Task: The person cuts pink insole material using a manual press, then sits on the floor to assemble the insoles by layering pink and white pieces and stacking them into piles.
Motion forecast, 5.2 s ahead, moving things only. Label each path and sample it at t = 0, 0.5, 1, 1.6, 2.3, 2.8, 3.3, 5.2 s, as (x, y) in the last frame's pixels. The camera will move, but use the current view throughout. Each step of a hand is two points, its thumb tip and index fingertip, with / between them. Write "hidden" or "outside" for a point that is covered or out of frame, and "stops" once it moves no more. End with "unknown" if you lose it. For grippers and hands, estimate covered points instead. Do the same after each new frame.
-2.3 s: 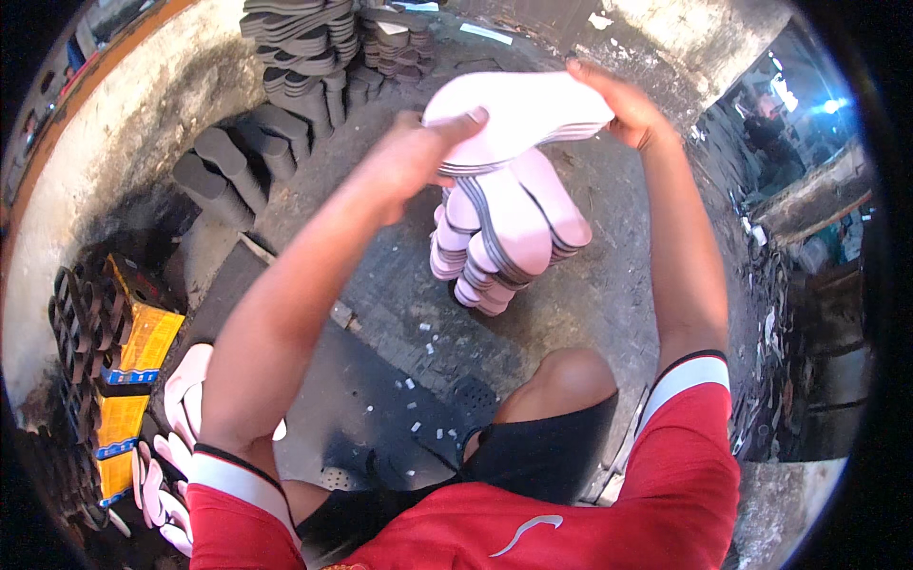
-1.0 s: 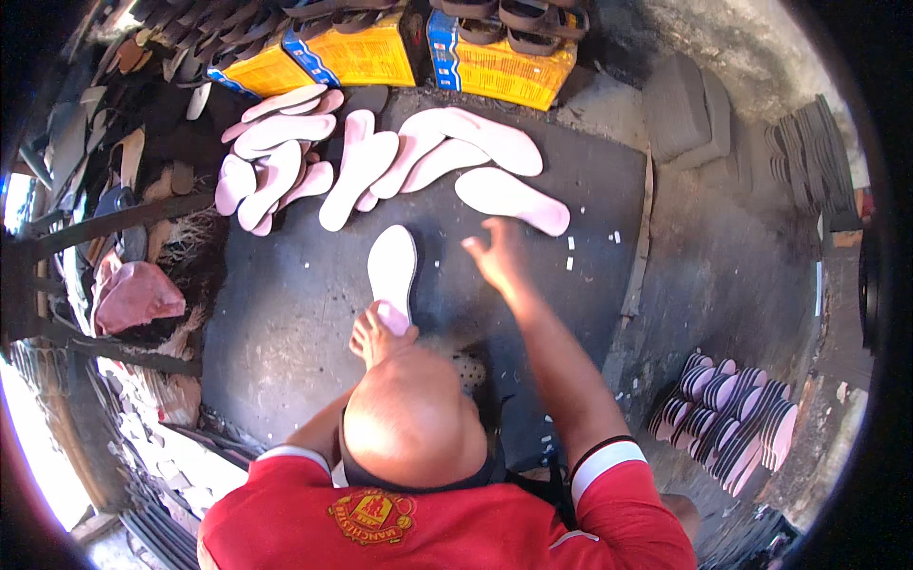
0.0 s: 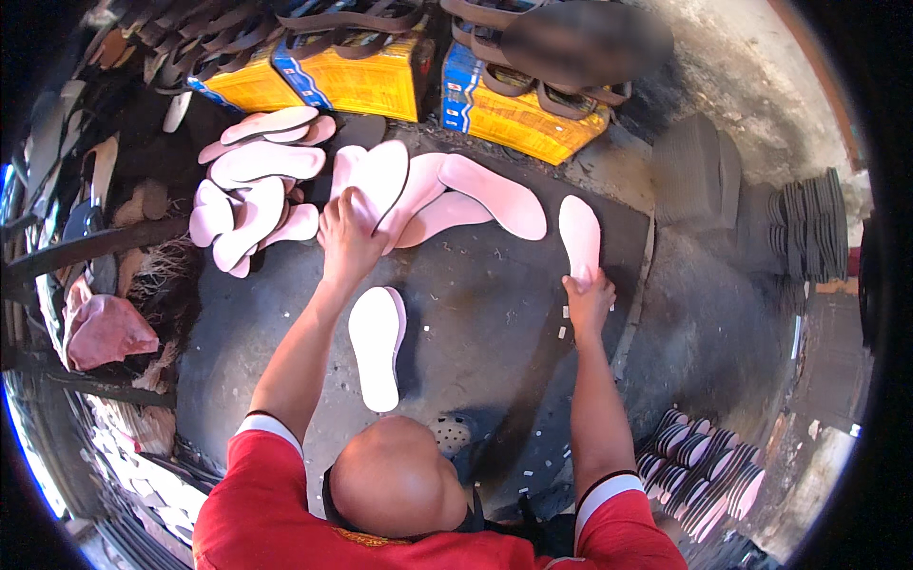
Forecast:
stack of pink insoles: (377, 346) (377, 346) (377, 346) (442, 306) (497, 349) (501, 325) (752, 512) (744, 499)
pink insole: (579, 239) (562, 270) (558, 285) stops
pink insole: (377, 185) (463, 173) (374, 322) (429, 302) hidden hidden hidden hidden
pink insole: (494, 195) (482, 179) (389, 326) (462, 295) hidden hidden hidden hidden
pink insole: (347, 171) (347, 171) (347, 171) (347, 171) (347, 171) (347, 171) hidden (359, 203)
left hand: (379, 232)/(352, 183) (457, 209)/(469, 158) (387, 355)/(350, 310) (437, 356)/(426, 303) (476, 361)/(517, 334) (503, 341)/(518, 295) (764, 538)/(779, 483) (366, 201)/(326, 181)
right hand: (565, 279)/(600, 270) (556, 315)/(591, 297) (446, 346)/(465, 331) (431, 341)/(450, 319) (491, 379)/(525, 358) (502, 368)/(542, 339) (783, 524)/(787, 500) (462, 241)/(455, 196)

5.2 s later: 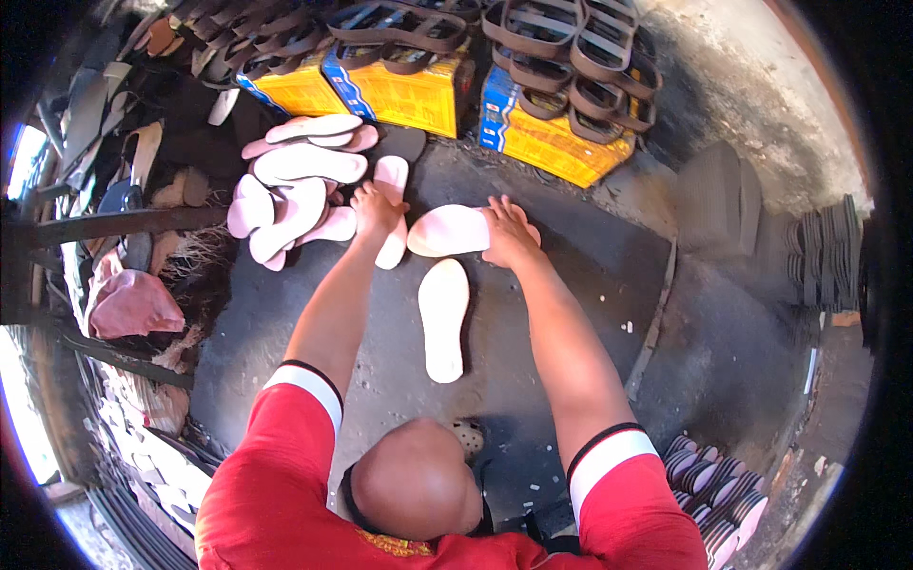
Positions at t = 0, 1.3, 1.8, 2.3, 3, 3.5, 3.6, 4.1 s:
pink insole: (444, 318) (444, 318) (444, 318) (444, 315) (497, 306) stops
pink insoles with black backing: (468, 231) (557, 302) (560, 301) (556, 302) (553, 302) stops
pink insole: (389, 211) (402, 229) (403, 229) (403, 229) (403, 229) (403, 229) (403, 229) (407, 223)
pink insole with black backing: (402, 145) (402, 145) (402, 145) (402, 145) (376, 165) (370, 191) (364, 201) (361, 220)
left hand: (396, 210)/(360, 188) (385, 288)/(370, 274) (412, 321)/(398, 306) (439, 323)/(420, 298) (385, 200)/(358, 171) (358, 211)/(365, 204) (352, 224)/(356, 215) (424, 222)/(412, 187)
right hand: (485, 254)/(481, 210) (556, 331)/(578, 326) (556, 330)/(580, 324) (557, 330)/(578, 325) (551, 330)/(572, 326) stops

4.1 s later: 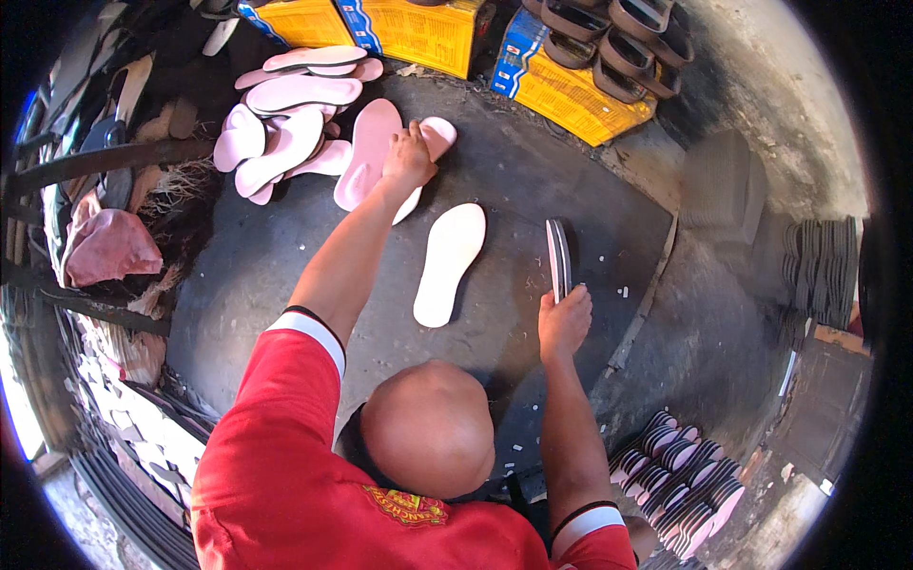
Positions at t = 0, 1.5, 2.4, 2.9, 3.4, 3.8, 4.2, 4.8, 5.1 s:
pink insoles with black backing: (558, 262) (583, 296) (594, 299) (596, 302) (597, 301) (597, 301) (595, 300) stops
pink insole: (421, 164) (453, 252) (444, 227) stops
pink insole: (282, 150) (282, 150) (328, 162) (338, 183) stops
pink insole: hidden hidden hidden (305, 136) (340, 157) (388, 205) (400, 185) (403, 214) (382, 196)
left hand: (439, 164)/(431, 127) (462, 271)/(449, 235) (353, 182)/(327, 134) (304, 139)/(282, 118) (332, 185)/(332, 136) (381, 236)/(377, 177) (404, 232)/(374, 182) (399, 243)/(431, 210) (349, 208)/(341, 180)
right hand: (555, 294)/(578, 292) (566, 322)/(584, 327) (575, 325)/(601, 328) (579, 328)/(610, 331) (578, 327)/(605, 330) (580, 327)/(607, 327) (578, 325)/(603, 329) (575, 324)/(595, 332) (573, 324)/(593, 330)

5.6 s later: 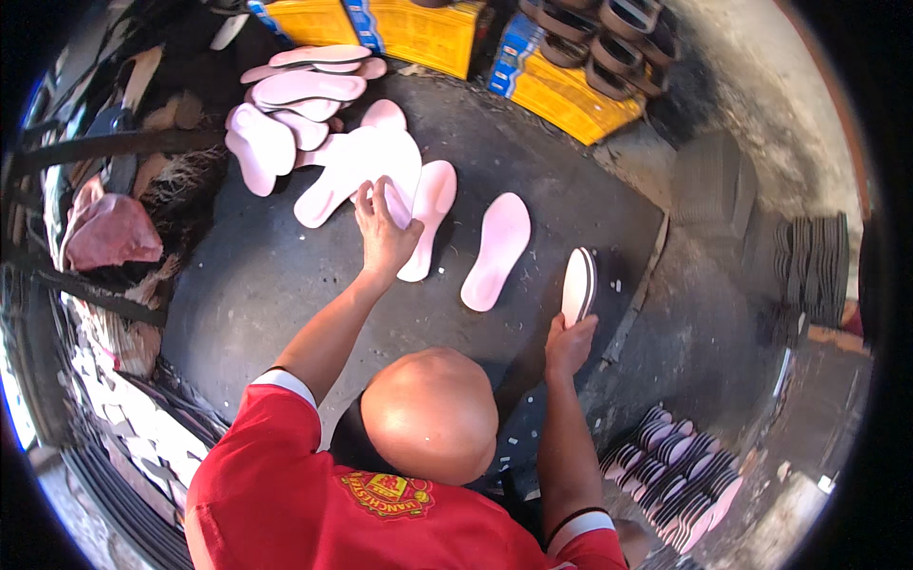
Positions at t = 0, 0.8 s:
pink insole: (399, 180) (417, 214)

